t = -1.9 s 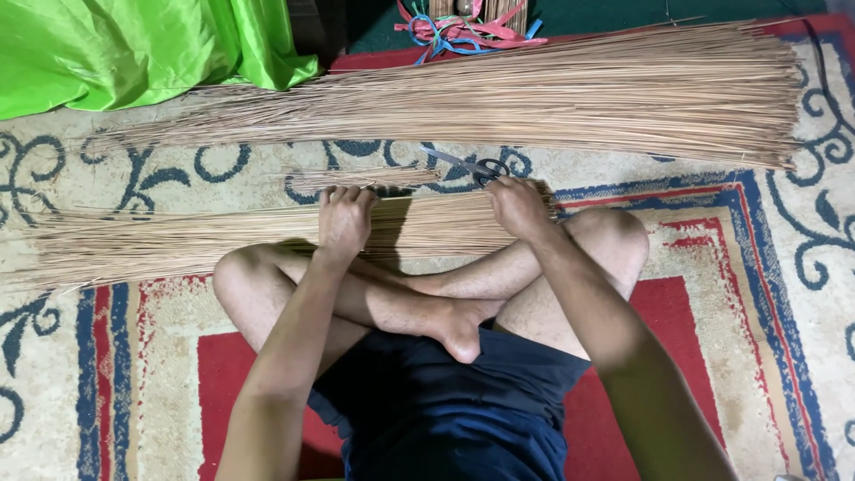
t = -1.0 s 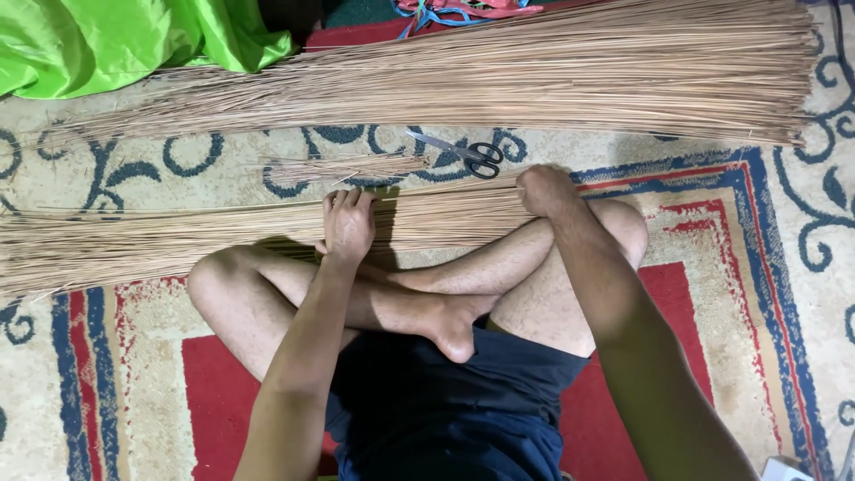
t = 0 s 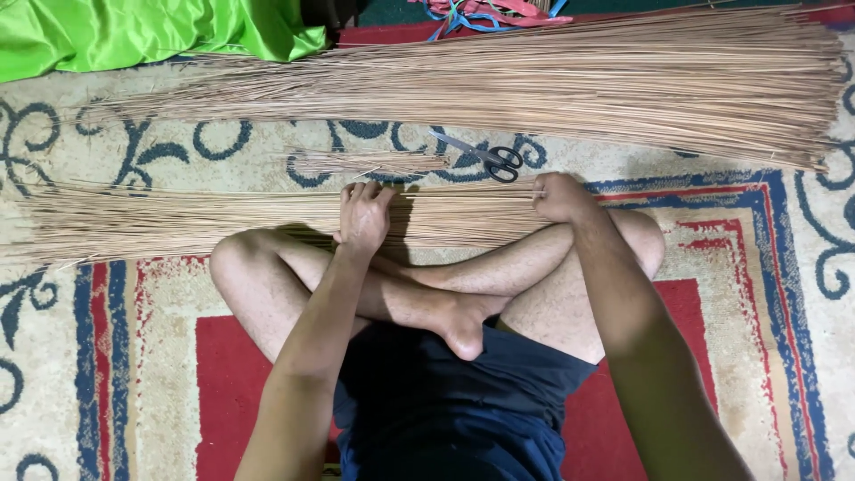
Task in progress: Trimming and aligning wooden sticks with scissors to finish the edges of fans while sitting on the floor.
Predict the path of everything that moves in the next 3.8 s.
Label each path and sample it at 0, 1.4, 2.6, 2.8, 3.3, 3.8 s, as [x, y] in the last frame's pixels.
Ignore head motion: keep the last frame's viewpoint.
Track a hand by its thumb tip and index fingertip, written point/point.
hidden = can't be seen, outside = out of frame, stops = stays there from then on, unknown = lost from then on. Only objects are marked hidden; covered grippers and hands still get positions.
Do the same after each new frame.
pair of thin wooden sticks: [327, 194] [312, 188] [312, 189] [315, 190] [344, 188] [410, 190]
left hand: [388, 199]/[392, 194] [378, 180]/[385, 181] [378, 184]/[380, 187] [379, 184]/[382, 190] [419, 202]/[428, 202] [382, 196]/[392, 194]
right hand: [540, 206]/[534, 198] [561, 163]/[597, 148] [572, 163]/[598, 151] [573, 165]/[602, 152] [459, 200]/[457, 187] [510, 197]/[505, 192]

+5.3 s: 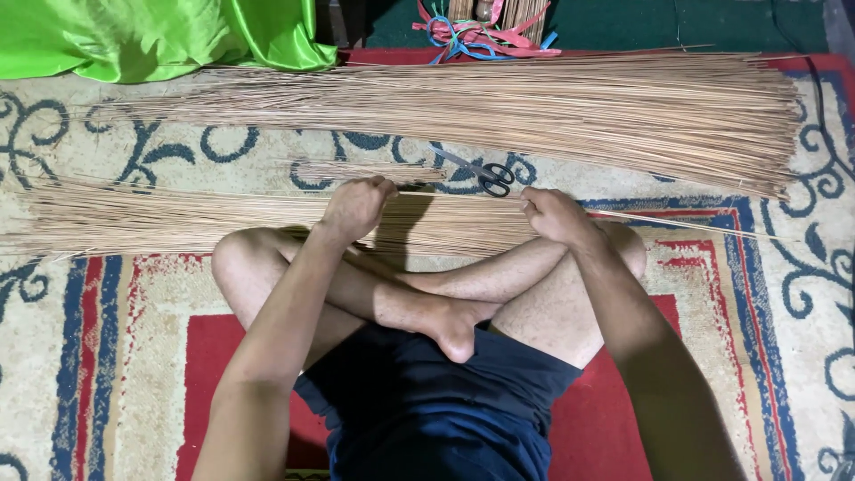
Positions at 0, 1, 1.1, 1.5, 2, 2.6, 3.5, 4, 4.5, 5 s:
black-handled scissors: [480, 171] [480, 171] [480, 171] [480, 171] [480, 171] [495, 165] [451, 144] [436, 146] [422, 147] [409, 145]
pair of thin wooden sticks: [508, 199] [586, 222] [585, 228] [602, 229] [602, 226] [598, 238] [547, 232] stops
left hand: [380, 198]/[384, 198] [400, 211]/[405, 216] [402, 215]/[403, 219] [415, 205]/[404, 202] [396, 185]/[402, 171] [402, 179]/[411, 164] [411, 179]/[403, 175] stops
right hand: [528, 209]/[524, 212] [477, 218]/[473, 226] [448, 216]/[445, 224] [443, 194]/[438, 202] [444, 200]/[434, 208] [515, 177]/[523, 172] [466, 142]/[486, 136] [454, 145]/[468, 142] [448, 141]/[460, 138] [430, 137]/[447, 142]

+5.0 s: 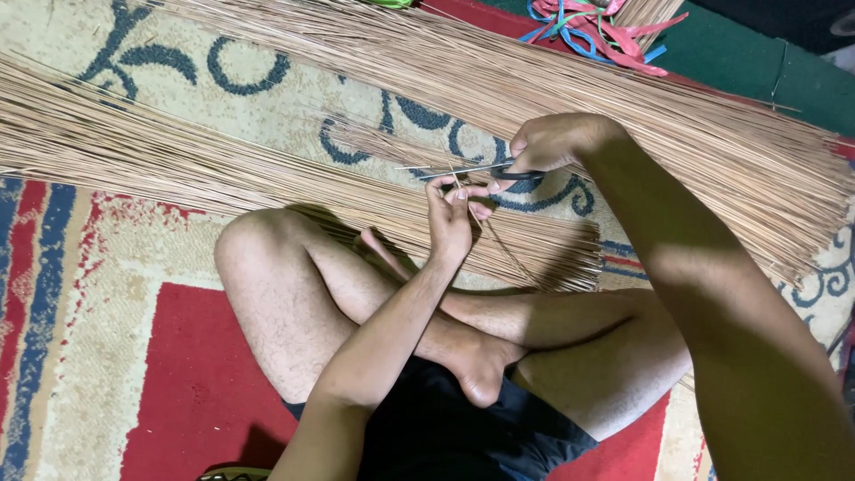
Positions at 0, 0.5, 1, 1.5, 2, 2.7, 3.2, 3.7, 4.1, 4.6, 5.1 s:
black-handled scissors: [486, 170] [485, 170] [484, 173] [477, 175] [526, 154] [520, 166] [532, 184] stops
pair of thin wooden sticks: [588, 318] [588, 319] [587, 321] [584, 326] [580, 323] [599, 328] [600, 336] [599, 337] [600, 338] stops
left hand: [458, 190]/[452, 178] [459, 191]/[453, 178] [454, 190]/[449, 177] [456, 191]/[450, 180] [445, 191]/[452, 179] [416, 206]/[423, 199] [406, 211]/[413, 203] stops
right hand: [519, 175]/[528, 180] [522, 177]/[531, 180] [516, 185]/[537, 182] [495, 195]/[521, 179] [537, 176]/[549, 159] [534, 181]/[536, 179] [433, 169]/[447, 144] [441, 184]/[443, 181] [434, 183]/[437, 180] [441, 189]/[440, 187] [441, 188]/[432, 183]

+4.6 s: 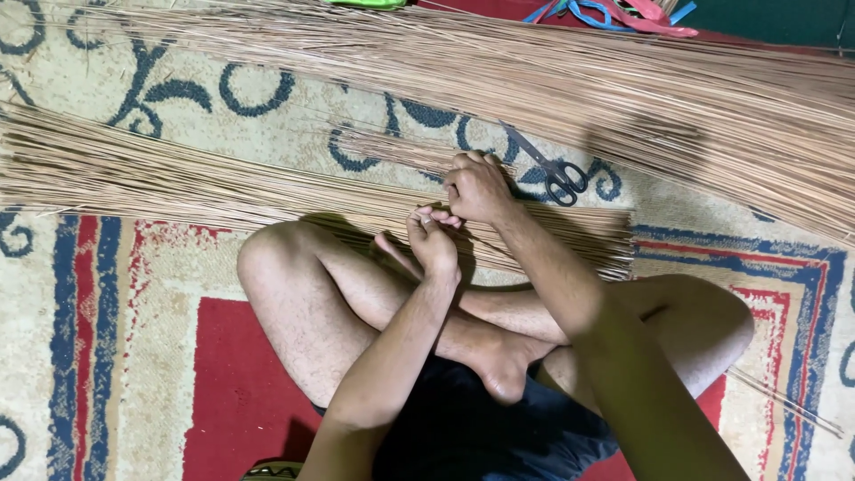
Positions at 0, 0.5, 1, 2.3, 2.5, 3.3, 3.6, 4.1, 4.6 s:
pair of thin wooden sticks: [635, 321] [643, 323] [630, 300] [568, 238] [496, 230] [360, 207] [367, 199] hidden hidden
left hand: [422, 215]/[427, 206] [420, 216]/[425, 208] [403, 192]/[407, 184] [390, 220]/[389, 210] [463, 241]/[455, 227] [415, 226]/[418, 210] [415, 221]/[425, 214] [415, 217]/[427, 208] [410, 214]/[424, 203]
right hand: [451, 190]/[450, 189] [451, 189]/[441, 186] [501, 233]/[491, 233] [574, 241]/[568, 235] [532, 237]/[532, 234] [527, 228]/[523, 219] [530, 228]/[524, 220] [531, 229]/[525, 221] [535, 227]/[535, 214]

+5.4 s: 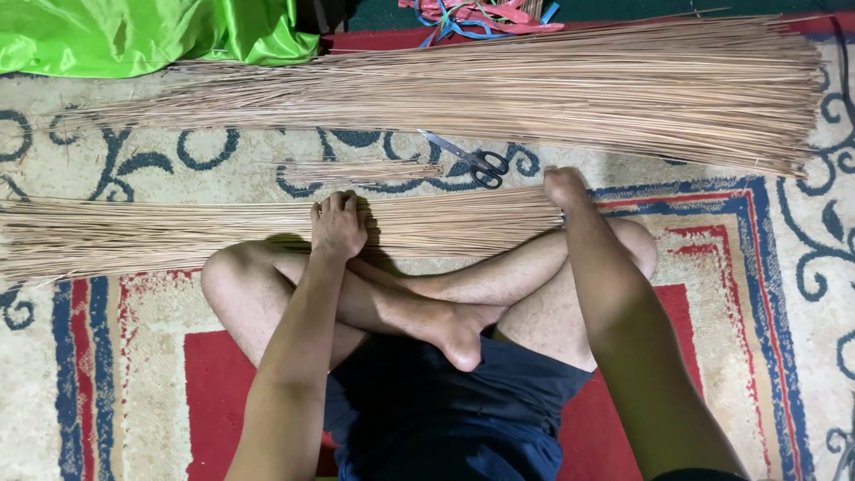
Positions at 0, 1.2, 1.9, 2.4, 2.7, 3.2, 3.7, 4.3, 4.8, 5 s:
long thin wooden stick: hidden hidden [472, 129] [459, 167] [424, 190] [375, 204] [353, 206] [327, 211] stops
left hand: [365, 211]/[351, 198] [367, 212]/[353, 200] [372, 214]/[361, 199] [380, 206]/[382, 183] [403, 216]/[408, 202] [354, 211]/[357, 206] [364, 213]/[367, 210] [417, 213]/[419, 203] [390, 201]/[390, 198] [381, 211]/[384, 208]
right hand: [550, 172]/[553, 187] [491, 176]/[493, 170] [452, 138]/[454, 137] [432, 175]/[432, 170] [436, 206]/[435, 201] [498, 202]/[494, 193] [486, 200]/[486, 195] [447, 211]/[445, 204] [510, 196]/[506, 195] [528, 197]/[520, 195]

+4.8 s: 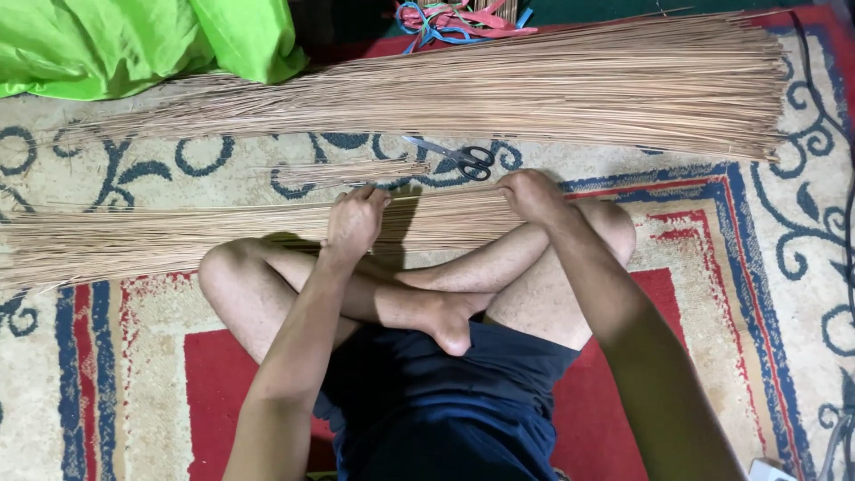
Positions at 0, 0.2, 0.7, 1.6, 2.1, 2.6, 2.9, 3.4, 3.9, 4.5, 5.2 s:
long thin wooden stick: [321, 204] [323, 208] [324, 210] [321, 211] [305, 211] [302, 204] [300, 208] [300, 221] [301, 221] [301, 219] [336, 211]
left hand: [386, 201]/[386, 198] [377, 211]/[380, 208] [382, 217]/[384, 211] [377, 224]/[387, 217] [374, 203]/[380, 203] [343, 198]/[351, 195] [346, 206]/[353, 203] [359, 213]/[357, 217] [359, 212]/[355, 217] [362, 211]/[360, 215] [390, 219]/[397, 213]
right hand: [502, 194]/[498, 194] [520, 196]/[513, 195] [513, 210]/[507, 209] [506, 217]/[504, 208] [516, 204]/[508, 193] [537, 174]/[534, 164] [528, 168]/[537, 156] [527, 168]/[552, 151] [525, 170]/[551, 153] [528, 170]/[553, 154] [438, 207]/[436, 191]

